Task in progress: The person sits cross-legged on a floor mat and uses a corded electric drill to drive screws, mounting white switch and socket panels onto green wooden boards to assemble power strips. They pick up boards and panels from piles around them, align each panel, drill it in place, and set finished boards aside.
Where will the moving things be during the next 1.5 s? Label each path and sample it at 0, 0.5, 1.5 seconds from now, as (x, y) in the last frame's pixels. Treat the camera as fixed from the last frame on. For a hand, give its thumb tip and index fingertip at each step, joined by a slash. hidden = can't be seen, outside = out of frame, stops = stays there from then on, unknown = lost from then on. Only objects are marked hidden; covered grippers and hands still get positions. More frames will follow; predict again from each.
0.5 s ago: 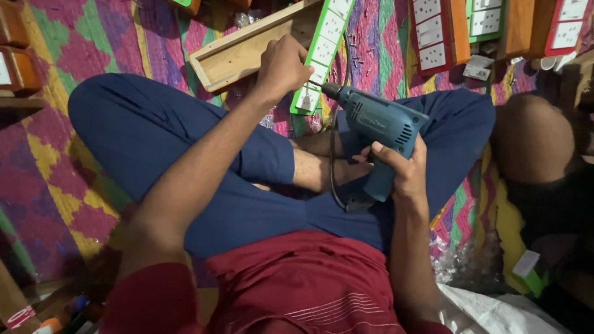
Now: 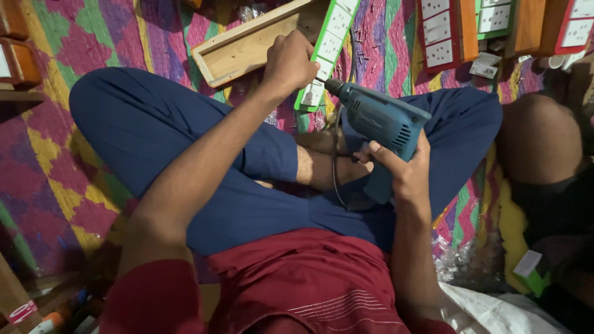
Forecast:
teal corded electric drill: (385, 123) (414, 111) (400, 108)
green board with white sockets: (329, 45) (330, 35) (293, 18)
left hand: (318, 65)/(307, 56) (306, 45)/(305, 37) outside/(299, 11)
right hand: (375, 144)/(384, 121) (406, 129)/(404, 118) (317, 101)/(318, 92)

